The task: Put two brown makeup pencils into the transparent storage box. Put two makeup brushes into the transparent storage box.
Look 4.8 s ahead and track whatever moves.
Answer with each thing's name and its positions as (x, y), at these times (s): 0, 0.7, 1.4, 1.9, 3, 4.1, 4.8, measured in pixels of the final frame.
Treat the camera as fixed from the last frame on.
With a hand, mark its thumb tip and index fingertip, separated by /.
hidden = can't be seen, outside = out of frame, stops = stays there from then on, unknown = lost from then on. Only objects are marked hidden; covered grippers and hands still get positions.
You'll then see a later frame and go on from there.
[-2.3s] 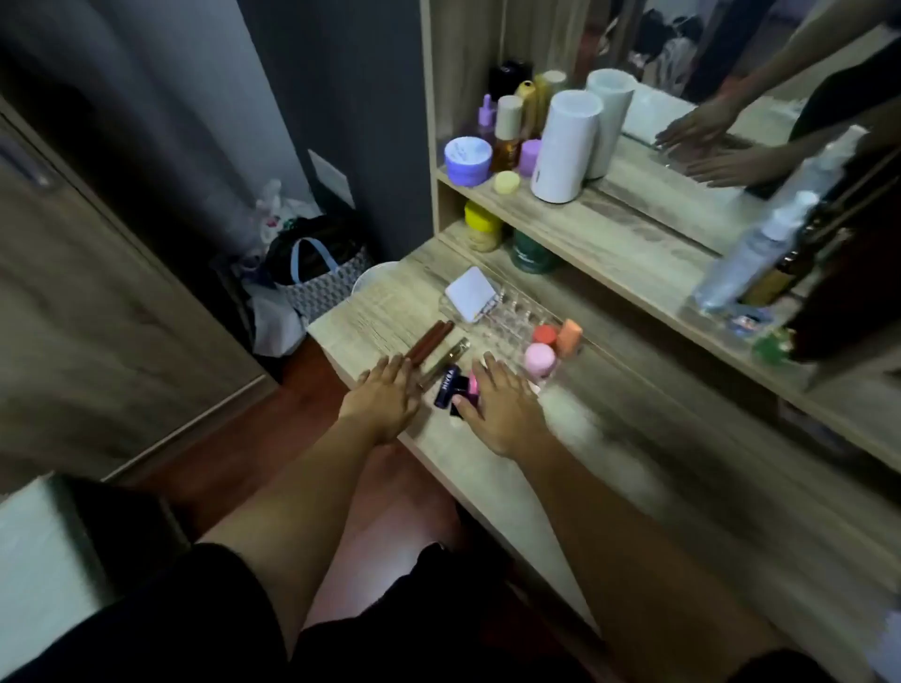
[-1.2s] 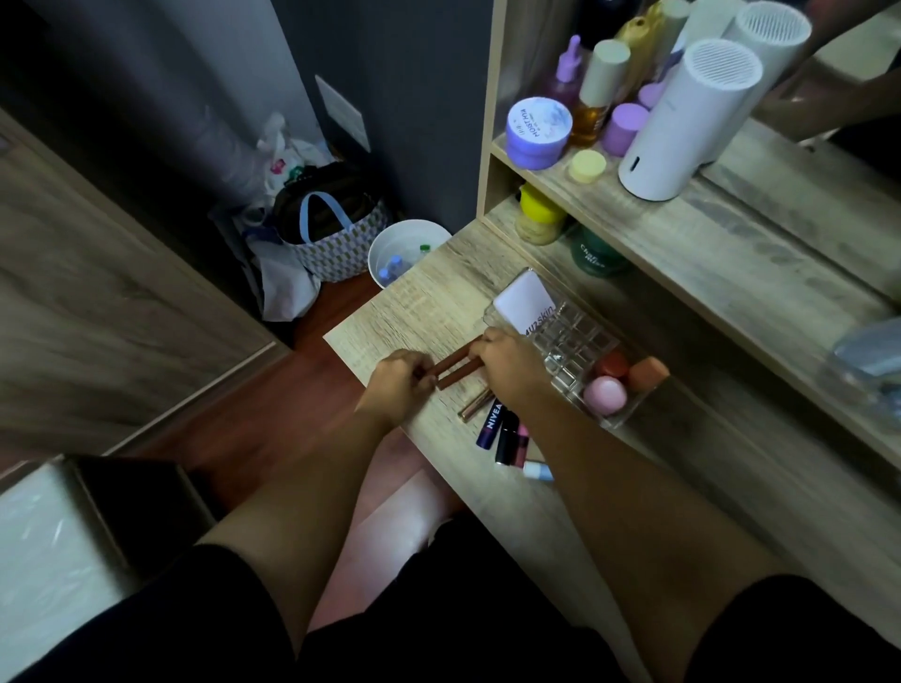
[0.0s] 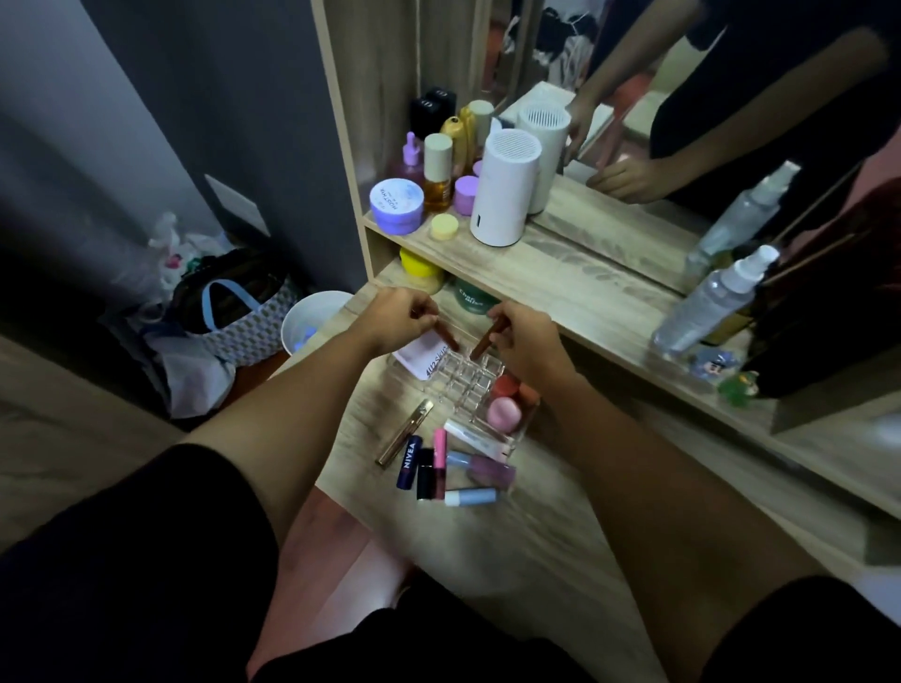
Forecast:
purple lip gloss with blue cap: (481, 468) (481, 468) (481, 468) (481, 468) (481, 468) (481, 468) (464, 458)
left hand: (432, 317)/(434, 313) (454, 339)/(459, 325) (456, 326)/(453, 318) (425, 342)/(421, 334) (458, 356)/(450, 342) (404, 414)/(398, 407) (393, 449)/(391, 439)
right hand: (504, 337)/(490, 317) (478, 355)/(477, 335) (485, 356)/(481, 339) (484, 352)/(475, 324) (476, 351)/(479, 337) (485, 419)/(481, 415) (475, 465)/(469, 446)

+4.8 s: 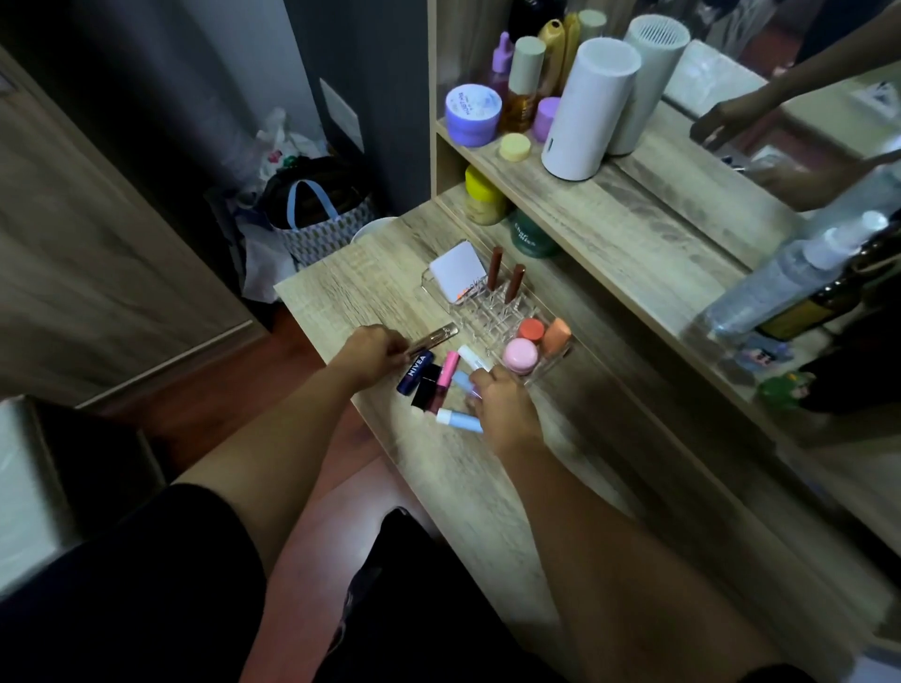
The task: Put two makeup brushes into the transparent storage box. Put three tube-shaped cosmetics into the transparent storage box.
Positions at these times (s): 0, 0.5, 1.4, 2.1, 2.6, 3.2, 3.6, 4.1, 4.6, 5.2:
gold makeup tube with silver cap: (427, 342) (435, 293) (462, 271) (477, 272) (479, 274) stops
purple lip gloss with blue cap: (467, 384) (496, 349) (538, 292) (525, 297) stops
navy Nivea lip balm: (415, 372) (415, 372) (415, 372) (415, 372) (415, 372) (415, 372) (418, 370) (432, 309) (471, 307) (460, 302)
light blue lip balm: (460, 420) (460, 420) (460, 420) (460, 420) (460, 420) (460, 420) (465, 420) (500, 348) (530, 317) (510, 312)
left hand: (403, 356)/(405, 348) (415, 329)/(416, 316) (471, 283)/(466, 275) (483, 280)/(473, 266) (482, 286)/(471, 271) (432, 336)/(428, 331) (405, 390)/(401, 381) (420, 317)/(423, 306) (464, 317)/(460, 308) (471, 314)/(467, 299)
right hand: (475, 393)/(476, 375) (487, 364)/(501, 325) (545, 295)/(547, 277) (531, 299)/(534, 293) (527, 297)/(536, 284) (488, 381)/(485, 367) (473, 436)/(470, 410) (501, 361)/(508, 339) (532, 323)/(535, 310) (512, 321)/(520, 301)

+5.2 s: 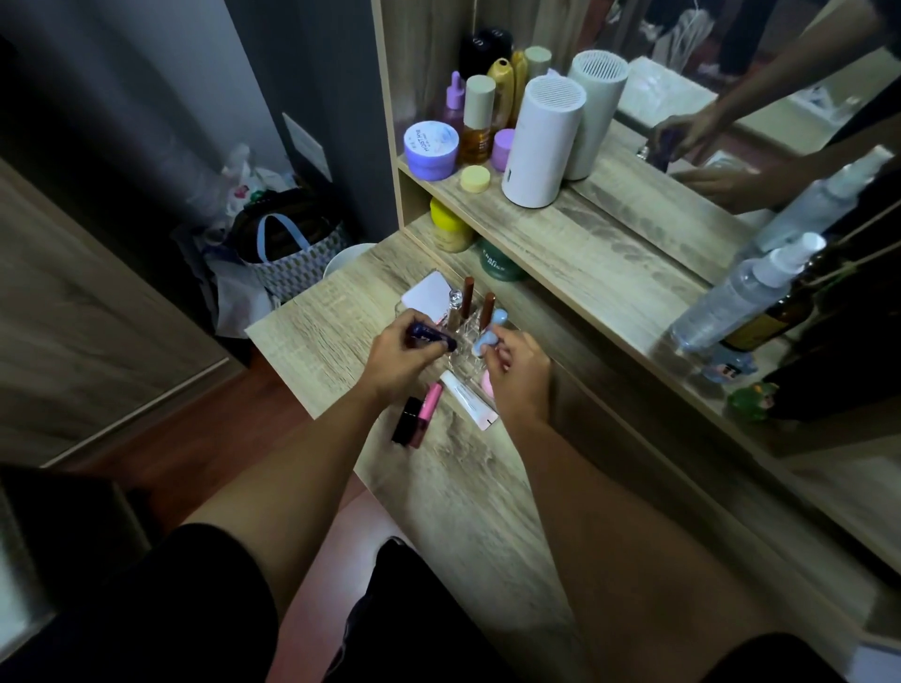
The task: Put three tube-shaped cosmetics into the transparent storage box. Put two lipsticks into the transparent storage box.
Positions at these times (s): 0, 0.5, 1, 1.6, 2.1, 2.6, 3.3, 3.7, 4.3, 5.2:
navy Nivea lip balm: (434, 335) (457, 338) (462, 331) stops
black rectangular lipstick: (407, 421) (407, 421) (407, 421) (407, 421) (407, 421) (395, 408) (394, 378) (431, 337) (447, 337) (452, 345)
white and pale pink squeeze tube: (469, 400) (469, 400) (469, 400) (469, 400) (459, 394) (461, 399) (475, 390) (487, 364) (474, 353) (470, 350)
left hand: (446, 346)/(440, 332) (454, 346)/(449, 330) (460, 337)/(460, 323) (466, 334)/(466, 323) (399, 392)/(402, 386) (399, 420)/(388, 418) (396, 387)/(391, 366) (427, 347)/(431, 328) (454, 355)/(444, 330) (440, 360)/(433, 333)
right hand: (487, 350)/(493, 329) (485, 350)/(487, 340) (482, 354)/(487, 340) (483, 353)/(487, 337) (466, 413)/(466, 395) (473, 425)/(476, 401) (489, 394)/(495, 378) (494, 369)/(500, 355) (479, 361)/(482, 346) (472, 360)/(483, 342)

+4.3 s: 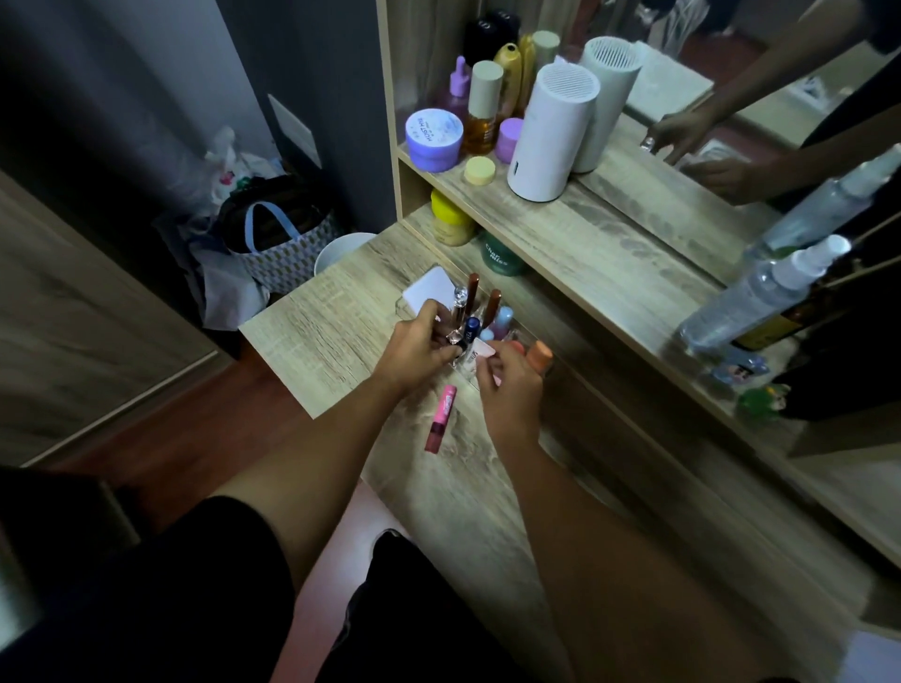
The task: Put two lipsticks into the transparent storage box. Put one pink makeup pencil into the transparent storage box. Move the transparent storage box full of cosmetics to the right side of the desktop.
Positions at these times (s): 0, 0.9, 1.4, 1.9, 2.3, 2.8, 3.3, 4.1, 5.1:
pink lip pencil: (441, 418) (441, 418) (447, 419) (387, 333) (413, 318) (440, 323) stops
left hand: (458, 353)/(448, 327) (444, 359)/(437, 330) (444, 439)/(426, 435) (370, 349)/(368, 349) (398, 313)/(401, 302) (436, 331)/(437, 311) (445, 331)/(446, 308) (377, 347)/(385, 323) (401, 329)/(416, 300)
right hand: (485, 360)/(488, 345) (477, 359)/(488, 340) (481, 428)/(477, 407) (421, 420)/(425, 378) (417, 424)/(426, 379) (415, 423)/(426, 380) (415, 423)/(426, 379) (436, 426)/(483, 402) (483, 395)/(545, 378)

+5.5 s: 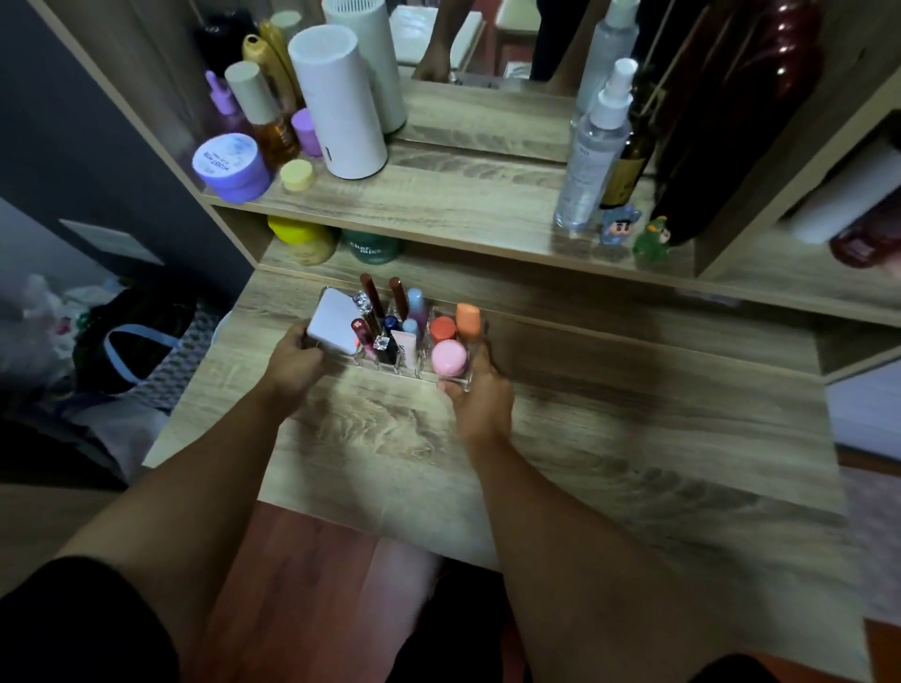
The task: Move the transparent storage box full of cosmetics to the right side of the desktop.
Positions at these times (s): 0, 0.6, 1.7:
brown makeup pencil: (372, 294) (524, 306) (671, 335)
brown makeup pencil: (398, 297) (553, 310) (700, 342)
gold makeup tube with silver cap: (366, 310) (525, 324) (680, 358)
purple lip gloss with blue cap: (417, 306) (570, 319) (714, 351)
navy Nivea lip balm: (391, 325) (546, 340) (690, 374)
light blue lip balm: (410, 327) (565, 343) (714, 376)
black rectangular lipstick: (386, 349) (539, 367) (687, 398)
white and pale pink squeeze tube: (405, 348) (561, 366) (713, 403)
pink lip pencil: (363, 335) (506, 350) (646, 381)
transparent cosmetics storage box: (398, 338) (546, 355) (686, 384)
left hand: (337, 360)/(329, 333) (458, 376)/(455, 342) (595, 402)/(575, 360)
right hand: (445, 382)/(486, 329) (604, 404)/(660, 343) (736, 434)/(785, 373)

